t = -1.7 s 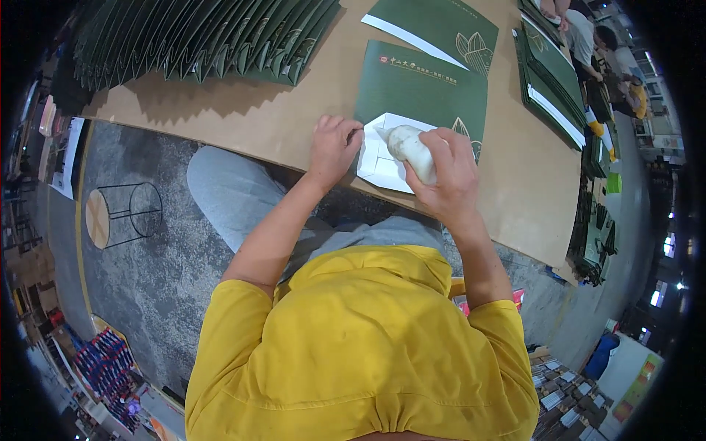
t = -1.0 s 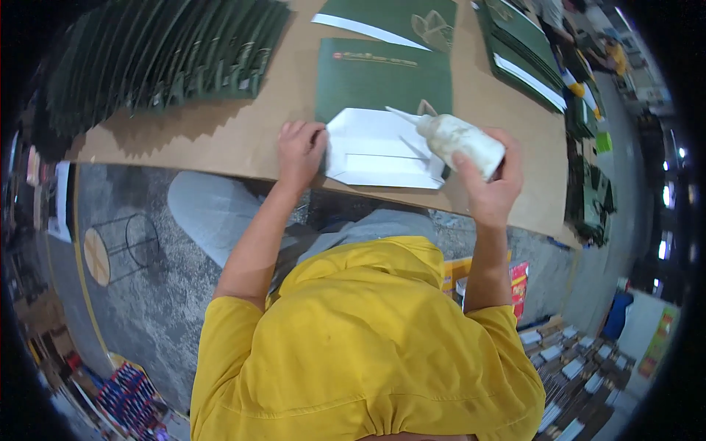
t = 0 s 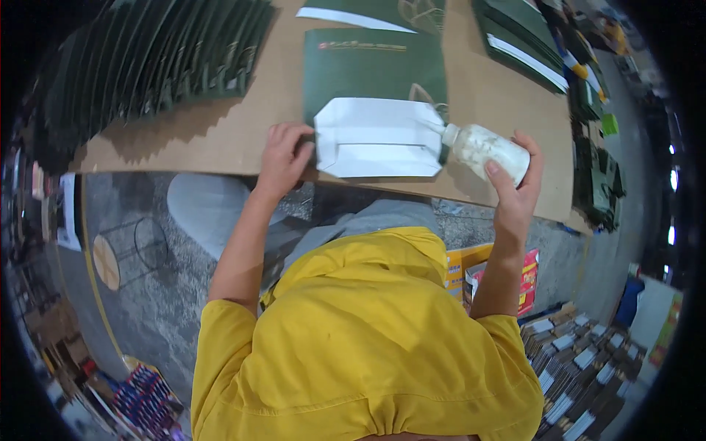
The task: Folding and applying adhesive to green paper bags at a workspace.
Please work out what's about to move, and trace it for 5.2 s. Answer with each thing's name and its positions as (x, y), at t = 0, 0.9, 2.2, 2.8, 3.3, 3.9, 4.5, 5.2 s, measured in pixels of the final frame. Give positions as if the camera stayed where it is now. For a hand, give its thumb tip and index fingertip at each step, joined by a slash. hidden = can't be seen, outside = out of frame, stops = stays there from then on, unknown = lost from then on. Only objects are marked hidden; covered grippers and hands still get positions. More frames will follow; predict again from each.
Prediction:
white glue squeeze bottle: (487, 153) (359, 162) (449, 180) (489, 184) (476, 184) (517, 171) (502, 153) (505, 159)
green paper bag with gold leaf print: (376, 97) (380, 93) (375, 102) (376, 102) (374, 102) (370, 102) (371, 101) (374, 112)
left hand: (308, 145)/(308, 132) (318, 166)/(320, 141) (305, 166)/(310, 141) (305, 165)/(308, 140) (303, 165)/(307, 140) (297, 137)/(299, 113) (301, 137)/(308, 109) (305, 190)/(315, 153)
right hand: (487, 161)/(513, 136) (371, 166)/(373, 133) (447, 183)/(461, 158) (489, 187)/(508, 166) (475, 185)/(493, 164) (530, 184)/(516, 168) (497, 156)/(523, 152) (431, 200)/(431, 161)

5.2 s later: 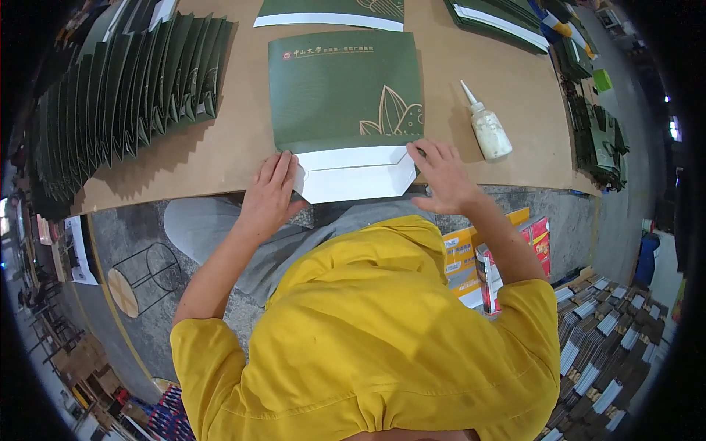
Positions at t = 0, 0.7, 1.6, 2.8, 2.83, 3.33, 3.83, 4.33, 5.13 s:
green paper bag with gold leaf print: (347, 107) (347, 102) (348, 103) (251, 52) (235, 57) (229, 52) stops
green paper bag with gold leaf print: (332, 8) (332, 8) (332, 8) (332, 8) (332, 8) outside (353, 116) (358, 125) (341, 123)
left hand: (293, 197)/(294, 159) (316, 159)/(298, 152) (351, 156)/(343, 143) (204, 69)/(201, 49) (201, 70)/(198, 50) (220, 69)/(214, 50) (287, 61)/(283, 49) (277, 65)/(271, 68) (277, 53)/(273, 54)
right hand: (420, 186)/(413, 146) (396, 154)/(413, 143) (383, 158)/(405, 137) (277, 86)/(302, 64) (258, 89)/(282, 67) (354, 44)/(371, 22) (394, 183)/(399, 154) (396, 182)/(400, 157) (405, 117)/(431, 72)

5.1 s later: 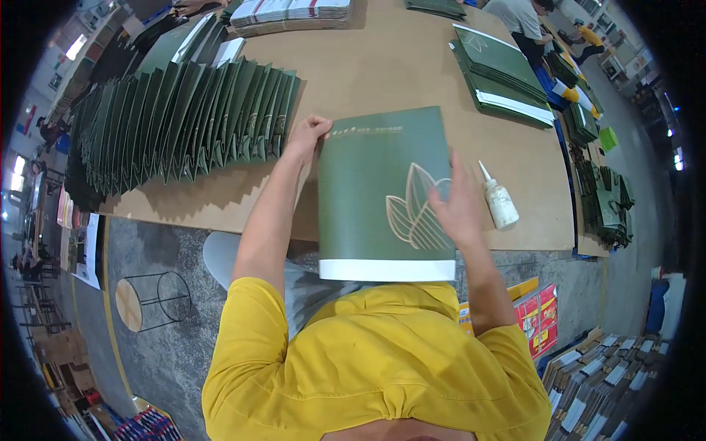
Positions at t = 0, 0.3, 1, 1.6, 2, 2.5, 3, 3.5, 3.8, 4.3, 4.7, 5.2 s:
left hand: (333, 122)/(330, 122) (346, 177)/(333, 156) unknown
right hand: (435, 192)/(459, 155) (415, 202)/(437, 169) (423, 107)/(422, 117) (425, 148)/(440, 145) (443, 144)/(438, 145) (435, 134)/(441, 148) (435, 153)/(437, 146) (408, 207)/(432, 176) (407, 207)/(430, 175) (442, 234)/(432, 218) (449, 232)/(435, 218) (444, 235)/(434, 223)

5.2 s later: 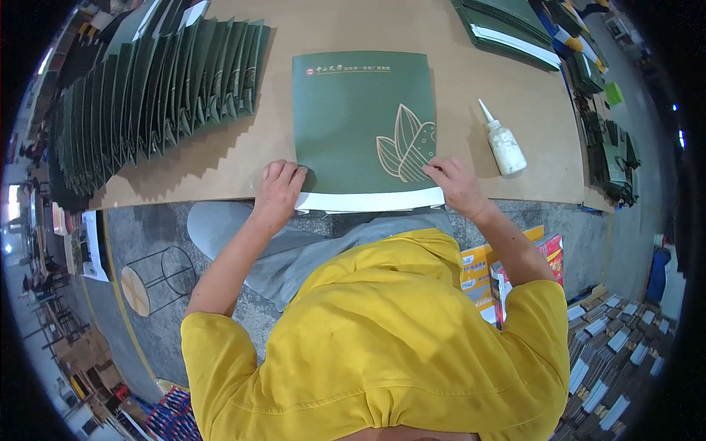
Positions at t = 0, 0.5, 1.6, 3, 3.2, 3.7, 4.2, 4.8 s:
left hand: (293, 191)/(305, 168) (291, 188)/(298, 169) (292, 171)/(299, 159) (297, 167)/(294, 148) (387, 184)/(398, 163) (430, 164)/(429, 158) (430, 168)/(434, 153) (343, 170)/(335, 133)
right hand: (441, 181)/(428, 169) (440, 176)/(428, 167) (337, 155)/(331, 152) (442, 161)/(437, 169) (444, 163)/(438, 172) (444, 155)/(441, 158) (453, 152)/(454, 152) (378, 151)/(408, 118)

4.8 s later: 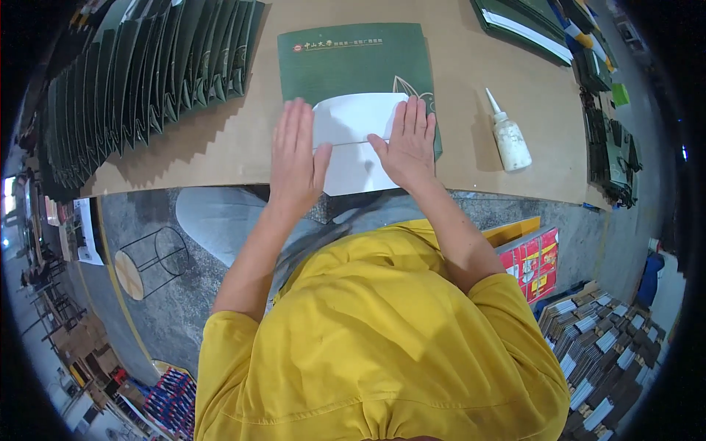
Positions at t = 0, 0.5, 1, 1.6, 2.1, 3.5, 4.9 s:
white glue squeeze bottle: (511, 142) (511, 142) (511, 142) (511, 142) (511, 142) (511, 139) (357, 135)
green paper bag with gold leaf print: (357, 103) (360, 103) (355, 104) (363, 105) (360, 112) (364, 103) (375, 81)
left hand: (335, 156)/(327, 117) (341, 131)/(309, 104) (299, 132)/(298, 119) (313, 169)/(318, 147) (306, 186)/(313, 160) (294, 154)/(299, 137) (329, 121)/(325, 116)
right hand: (373, 135)/(406, 101) (365, 127)/(394, 92) (422, 118)/(419, 107) (412, 154)/(407, 140) (427, 185)/(419, 158) (499, 145)/(531, 129) (379, 141)/(378, 112)

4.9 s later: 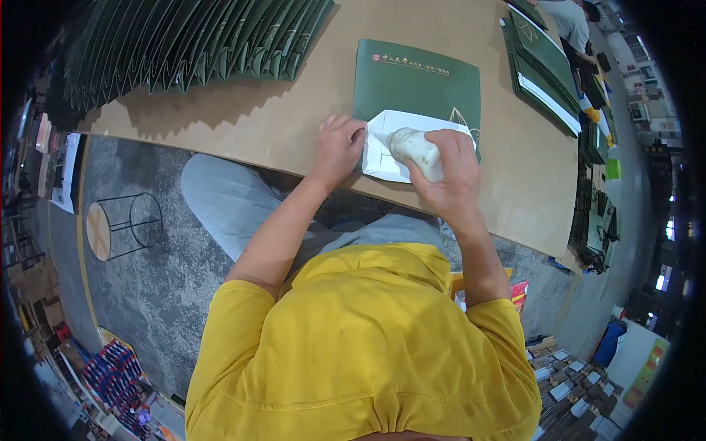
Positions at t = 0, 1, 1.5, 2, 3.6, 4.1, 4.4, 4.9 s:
white glue squeeze bottle: (416, 151) (506, 183) (495, 182) (418, 173) (479, 205) (503, 211) (509, 204) (498, 213)
left hand: (364, 132)/(362, 127) (354, 130)/(353, 124) (352, 164)/(358, 136) (353, 169)/(363, 140) (346, 166)/(356, 137) (343, 165)/(354, 136) unknown
right hand: (417, 163)/(430, 137) (498, 188)/(522, 176) (496, 187)/(520, 163) (417, 181)/(431, 149) (476, 209)/(491, 190) (499, 214)/(516, 197) (506, 206)/(525, 193) (495, 215)/(513, 199)

